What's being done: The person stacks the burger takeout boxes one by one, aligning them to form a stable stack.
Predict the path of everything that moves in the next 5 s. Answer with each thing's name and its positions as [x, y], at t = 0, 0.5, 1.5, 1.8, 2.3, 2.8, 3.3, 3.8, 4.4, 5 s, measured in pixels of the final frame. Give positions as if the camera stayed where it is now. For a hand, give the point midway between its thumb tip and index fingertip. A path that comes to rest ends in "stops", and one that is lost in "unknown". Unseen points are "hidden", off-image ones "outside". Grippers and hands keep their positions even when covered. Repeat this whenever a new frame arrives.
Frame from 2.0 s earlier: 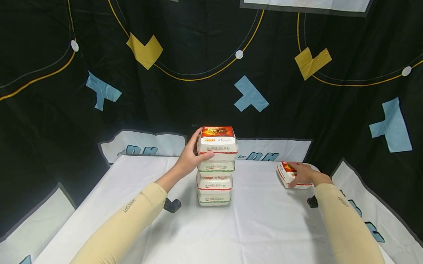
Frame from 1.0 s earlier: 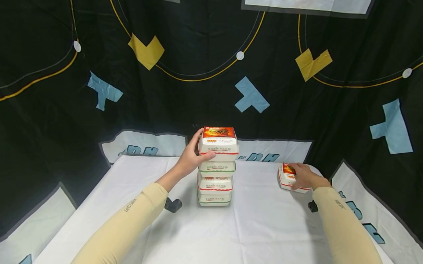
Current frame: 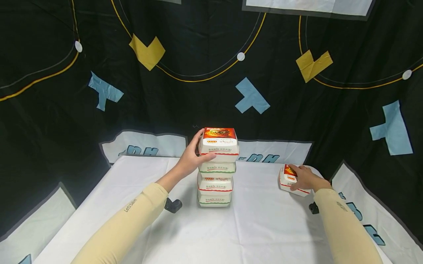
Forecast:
white burger box with red-orange lid: [296, 180] [297, 180] [296, 175] [296, 174] [294, 169] [291, 161] [285, 153] [276, 147] [268, 137] [263, 129]
right hand: [283, 177] [283, 176] [283, 171] [283, 170] [282, 166] [277, 160] [272, 153] [264, 146] [256, 136] [252, 127]

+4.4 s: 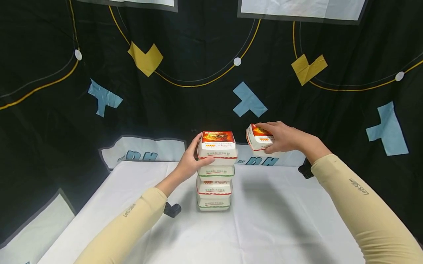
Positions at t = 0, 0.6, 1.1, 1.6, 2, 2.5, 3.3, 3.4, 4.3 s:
white burger box with red-orange lid: [266, 139] [260, 131] [253, 128] [243, 125] [235, 125] [226, 126] [220, 128] stops
right hand: [254, 139] [249, 129] [241, 125] [233, 123] [224, 122] [216, 123] [207, 127] [207, 127] [207, 121]

